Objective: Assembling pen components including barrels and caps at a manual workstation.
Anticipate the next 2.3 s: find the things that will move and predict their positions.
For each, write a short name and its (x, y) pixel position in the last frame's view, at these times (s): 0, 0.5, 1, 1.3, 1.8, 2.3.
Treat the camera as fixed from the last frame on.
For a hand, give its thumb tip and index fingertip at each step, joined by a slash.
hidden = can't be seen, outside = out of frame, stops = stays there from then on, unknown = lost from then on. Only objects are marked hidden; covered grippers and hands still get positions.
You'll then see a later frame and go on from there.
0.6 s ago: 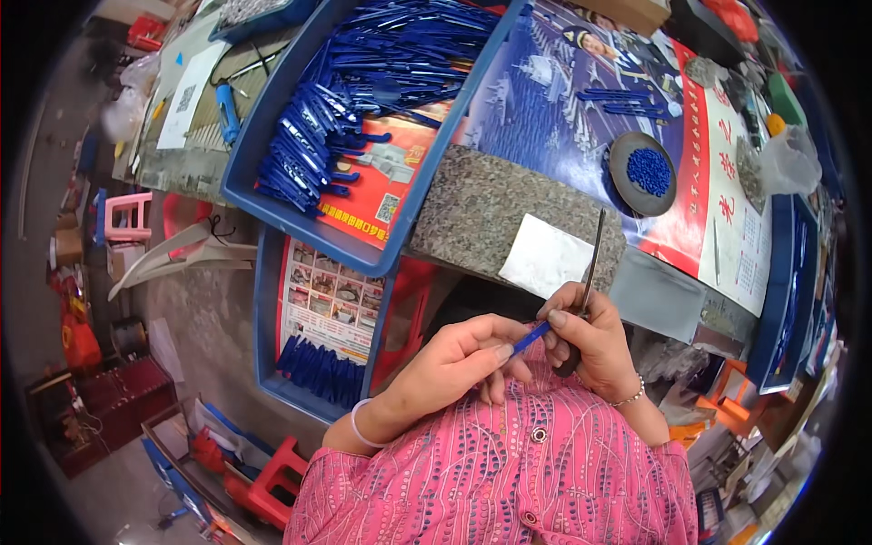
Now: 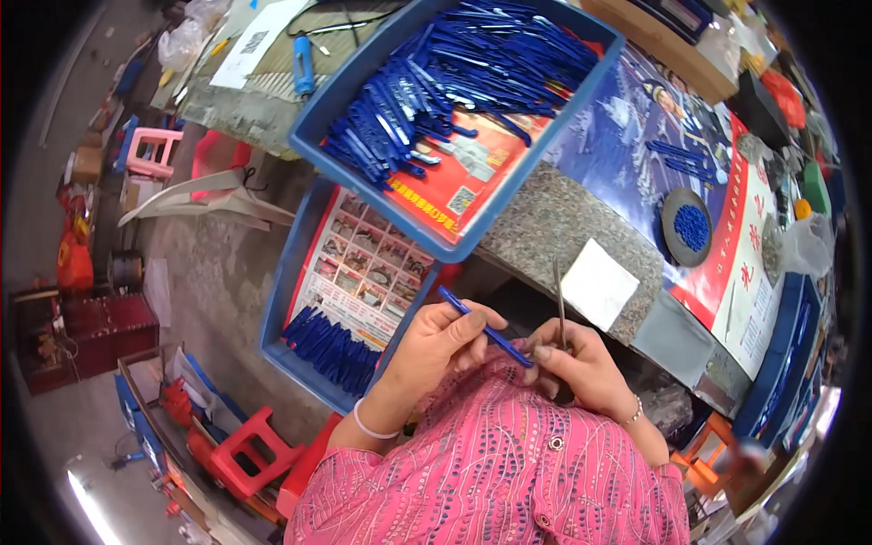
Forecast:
blue pen: (485, 328) (297, 319) hidden hidden hidden hidden
slim metal hand tool: (561, 320) (566, 329) (548, 332) (650, 302) (651, 298) (675, 336)
left hand: (478, 317)/(495, 325) (326, 321)/(316, 324) (330, 342)/(320, 339) (482, 322)/(487, 301) (555, 309)/(569, 291) (661, 153)/(657, 136)
right hand: (542, 349)/(538, 344) (547, 359)/(545, 352) (547, 360)/(546, 349) (630, 317)/(627, 308) (640, 316)/(638, 302) (652, 343)/(648, 340)

